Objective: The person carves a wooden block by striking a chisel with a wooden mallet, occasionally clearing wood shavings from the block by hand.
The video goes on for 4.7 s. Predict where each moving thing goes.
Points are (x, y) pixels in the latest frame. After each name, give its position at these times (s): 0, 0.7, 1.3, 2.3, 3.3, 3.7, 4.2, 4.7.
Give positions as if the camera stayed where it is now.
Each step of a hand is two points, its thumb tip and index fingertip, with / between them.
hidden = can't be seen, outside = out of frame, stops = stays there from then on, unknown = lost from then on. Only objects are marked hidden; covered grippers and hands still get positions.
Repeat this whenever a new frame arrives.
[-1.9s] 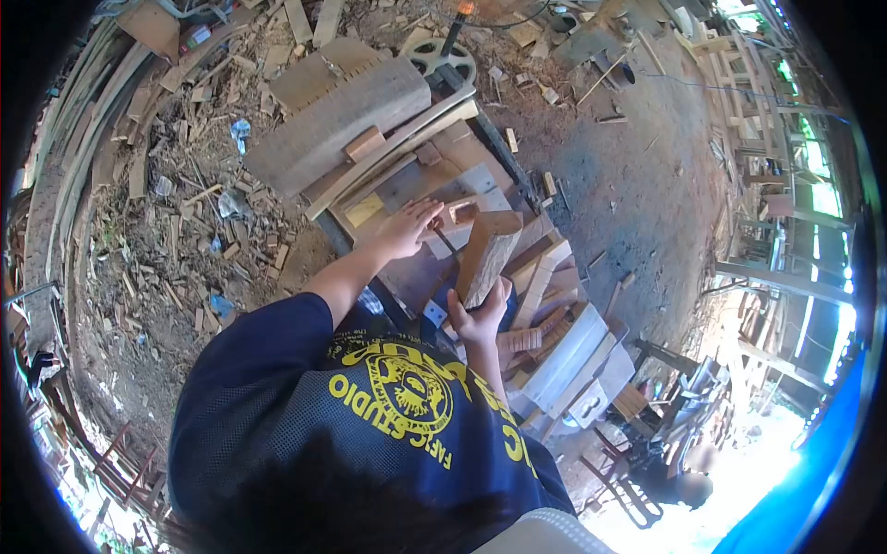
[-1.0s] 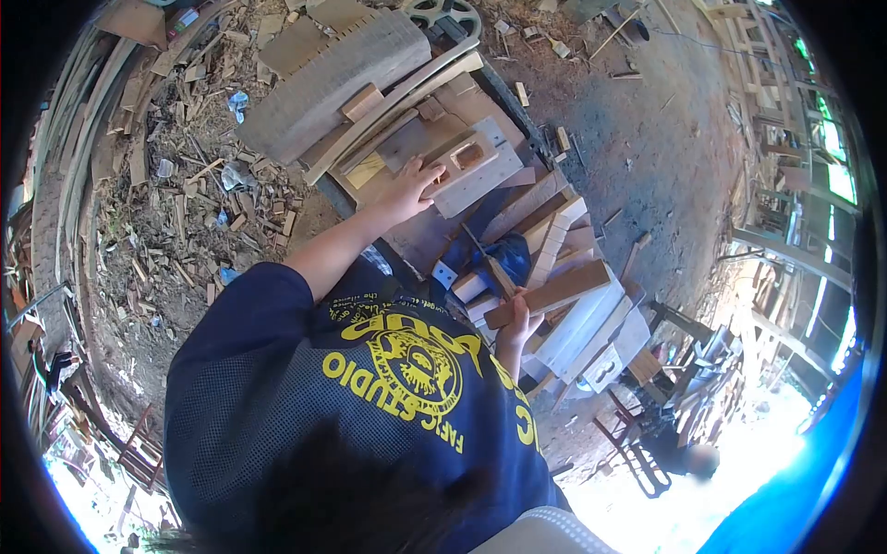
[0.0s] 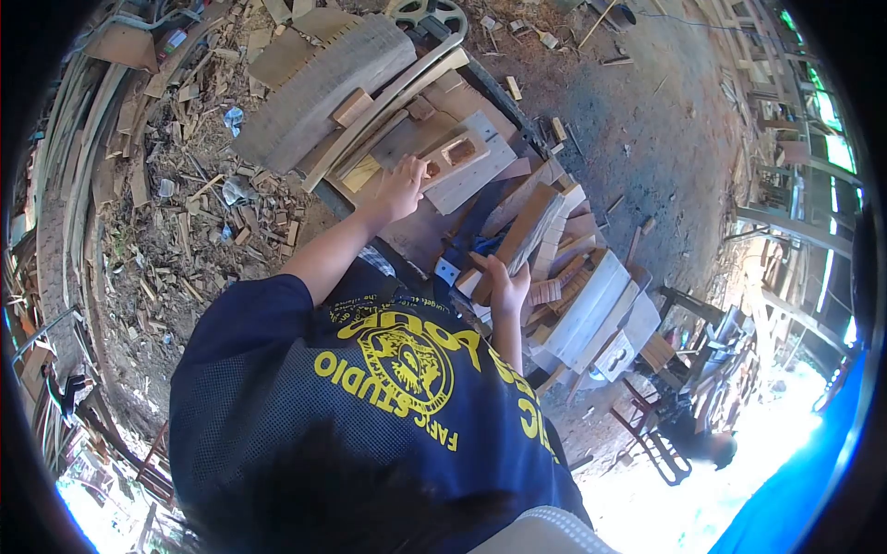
rough wooden block mallet: (525, 235) (525, 228) (528, 228) (521, 225) (548, 217) (503, 178) (454, 167) (450, 161)
chisel with wooden handle: (468, 253) (476, 253) (480, 253) (473, 255) (476, 225) (456, 200) (429, 190) (432, 188)
left hand: (421, 193)/(422, 166) (428, 185)/(424, 170) (444, 211)/(435, 188) (425, 188)/(433, 175) (435, 201)/(422, 175) (426, 207)/(409, 175) (491, 234)/(495, 208) (488, 222)/(493, 204)
right hand: (492, 258)/(502, 251) (497, 246)/(504, 243) (502, 249)/(509, 248) (492, 249)/(501, 251) (505, 243)/(519, 233) (468, 227)/(493, 209) (439, 221)/(469, 202) (429, 222)/(455, 196)

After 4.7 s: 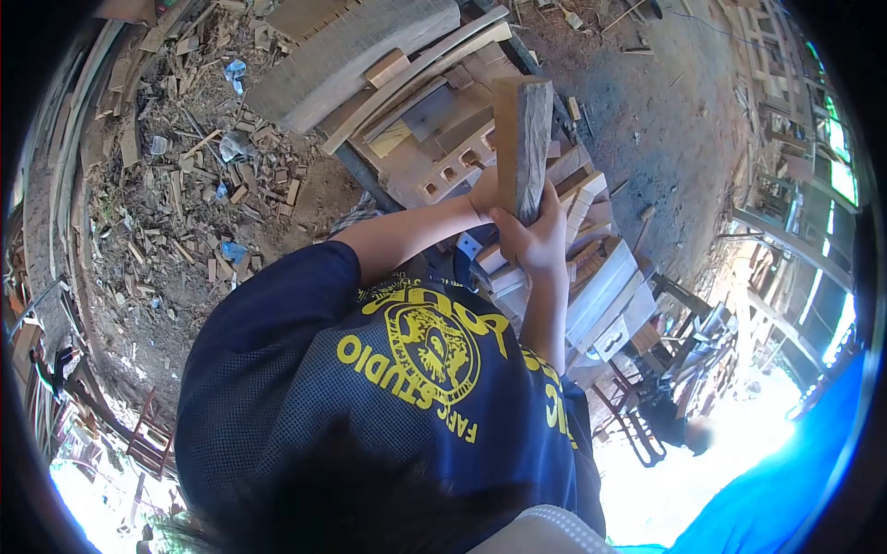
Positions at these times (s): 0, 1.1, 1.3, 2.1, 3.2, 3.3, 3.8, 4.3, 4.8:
rough wooden block mallet: (523, 150) (546, 263) (566, 272) (569, 274) (561, 269) (559, 266) (621, 348) (585, 330) (575, 314)
chisel with wooden handle: (480, 166) (504, 193) (498, 208) (523, 186) (506, 139) (510, 140) (524, 192) (497, 208) (508, 233)
left hand: (535, 208)/(539, 190) (532, 225)/(537, 218) (515, 242)/(524, 238) (534, 202)/(532, 198) (520, 161)/(515, 156) (523, 162)/(517, 156) (528, 203)/(531, 198) (514, 242)/(515, 229) (516, 260)/(525, 248)
right hand: (497, 210)/(521, 185) (510, 295)/(528, 280) (520, 300)/(536, 287) (536, 295)/(543, 286) (531, 293)/(538, 283) (527, 291)/(535, 280) (540, 321)/(573, 309) (504, 306)/(525, 294) (518, 319)/(548, 307)

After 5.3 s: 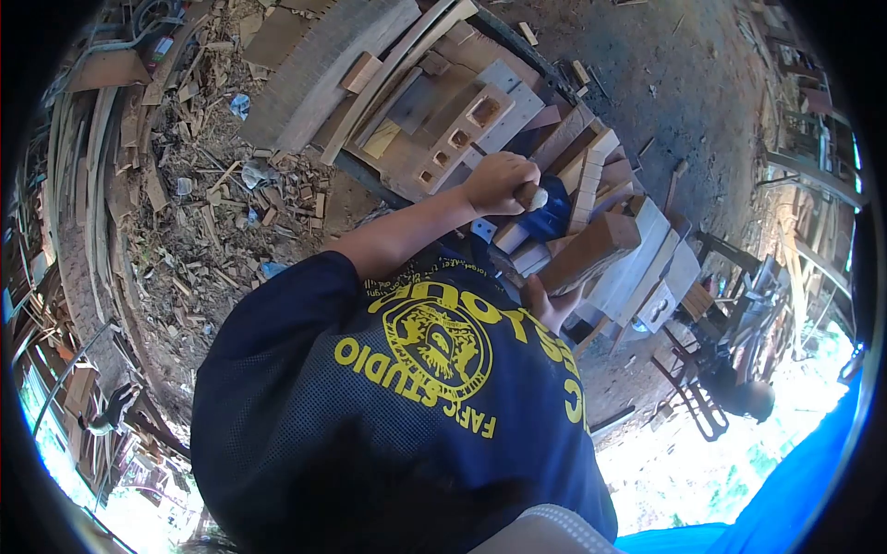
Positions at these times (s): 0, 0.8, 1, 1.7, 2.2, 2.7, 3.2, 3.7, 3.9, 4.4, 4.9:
rough wooden block mallet: (588, 253) (590, 237) (590, 234) (616, 258) (547, 187) (603, 216) (585, 216) (586, 217) (649, 320) (565, 220) (535, 219)
chisel with wooden handle: (506, 179) (511, 162) (512, 163) (510, 162) (474, 142) (505, 166) (498, 169) (495, 172) (497, 170) (494, 175) (476, 158)
left hand: (533, 195)/(530, 185) (536, 177)/(535, 164) (538, 179)/(536, 166) (537, 176)/(534, 163) (538, 171)/(534, 160) (538, 179)/(529, 171) (538, 181)/(523, 173) (533, 189)/(520, 179) (532, 180)/(518, 172) (525, 189)/(515, 179) (544, 198)/(547, 175)
right hand: (531, 277)/(566, 254) (538, 265)/(572, 242) (538, 262)/(571, 239) (549, 266)/(582, 246) (530, 242)/(548, 225) (553, 259)/(577, 233) (540, 263)/(564, 233) (540, 263)/(566, 233) (564, 296)/(596, 268) (526, 264)/(550, 242) (510, 260)/(538, 247)

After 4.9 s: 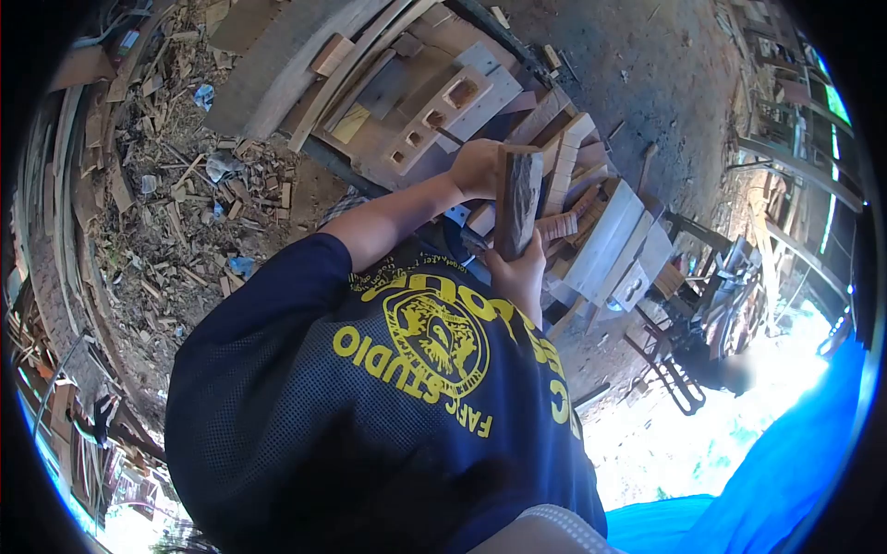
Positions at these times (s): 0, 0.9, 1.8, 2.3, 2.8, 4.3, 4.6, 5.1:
rough wooden block mallet: (517, 202) (521, 193) (510, 217) (545, 237) (496, 223) (493, 220) (504, 269) (504, 280)
chisel with wooden handle: (455, 140) (469, 157) (452, 146) (426, 92) (359, 126) (411, 129) (369, 157) (378, 175)
wooden block with carved square holes: (435, 120) (435, 120) (441, 120) (461, 120) (451, 122) (446, 113) (456, 101) (463, 104)
left hand: (525, 180)/(529, 157) (500, 181)/(495, 165) (493, 211)/(495, 200) (454, 87)/(442, 94) (433, 133)/(451, 103) (416, 163)/(400, 125) (427, 93)/(436, 113) (436, 81)/(447, 115)
right hand: (493, 244)/(520, 230) (482, 239)/(503, 222) (487, 264)/(503, 248) (513, 265)/(523, 254) (479, 257)/(493, 255) (482, 256)/(486, 254) (515, 323)/(499, 296) (500, 336)/(504, 308)

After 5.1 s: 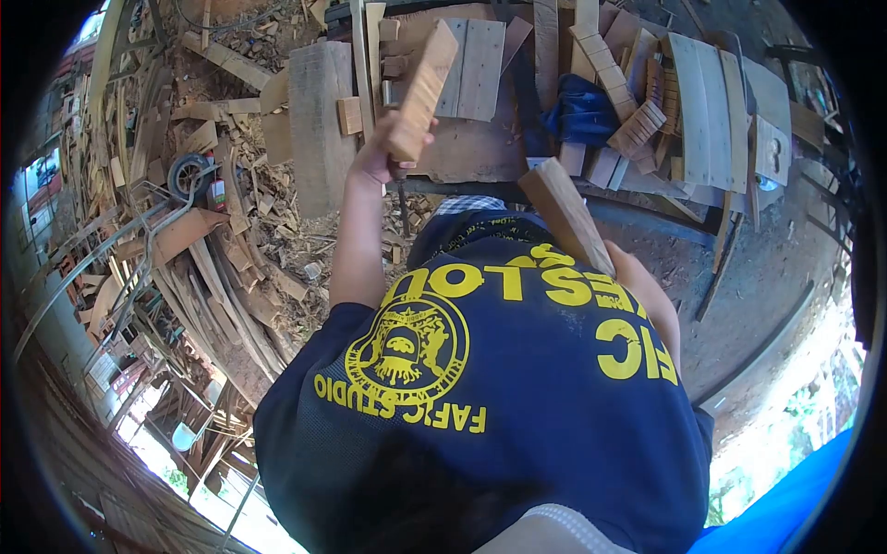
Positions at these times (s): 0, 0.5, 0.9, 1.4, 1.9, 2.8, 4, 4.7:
rough wooden block mallet: (568, 217) (580, 220) (579, 204) (579, 195) (577, 192) (577, 188) (579, 180) hidden
chisel with wooden handle: (401, 191) (457, 113) (410, 142) (459, 107) (461, 98) (466, 83) (456, 48) (462, 54)
wooden block with carved square holes: (423, 91) (467, 84) (466, 84) (466, 84) (472, 81) stops
left hand: (377, 100)/(425, 107) (485, 130)/(445, 111) (476, 126)/(464, 89) (480, 125)/(464, 88) (476, 122)/(460, 84) (476, 88)/(462, 83) (482, 60)/(448, 49) (486, 60)/(450, 57)
right hand: (578, 281)/(593, 246) (579, 282)/(592, 255) (593, 261)/(583, 243) (594, 247)/(583, 237) (589, 238)/(582, 234) (587, 232)/(581, 231) (588, 224)/(585, 225) unknown

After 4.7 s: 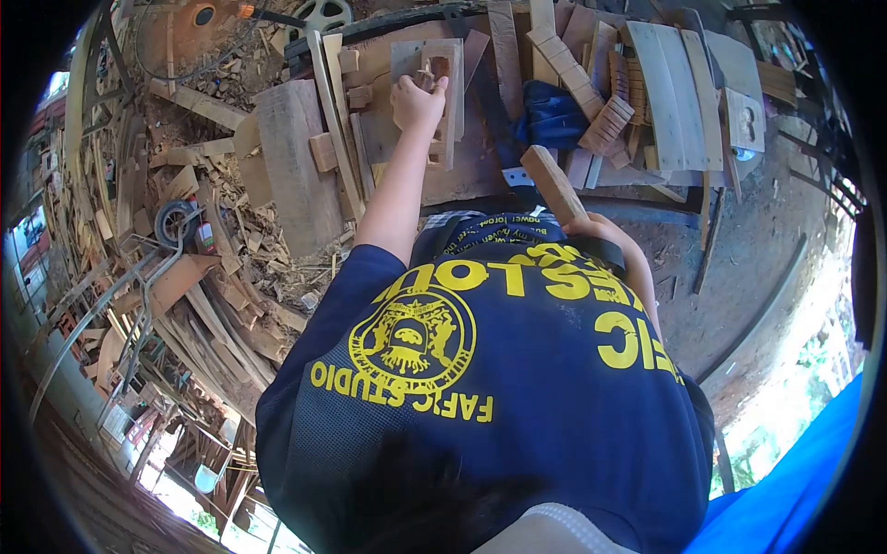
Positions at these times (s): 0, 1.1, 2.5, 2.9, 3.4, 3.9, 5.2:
rough wooden block mallet: hidden (556, 198) (563, 193) (561, 189) (646, 147) (493, 115) (568, 136)
chisel with wooden handle: (423, 79) (425, 149) (389, 108) (398, 106) (459, 106) (444, 116) (476, 115)
wooden block with carved square holes: (442, 102) (438, 103) (437, 83) stops
left hand: (447, 82)/(412, 84) (446, 156)/(414, 148) (398, 90)/(400, 98) (409, 87)/(411, 95) (491, 90)/(472, 92) (479, 101)/(459, 104) (523, 110)/(513, 103)

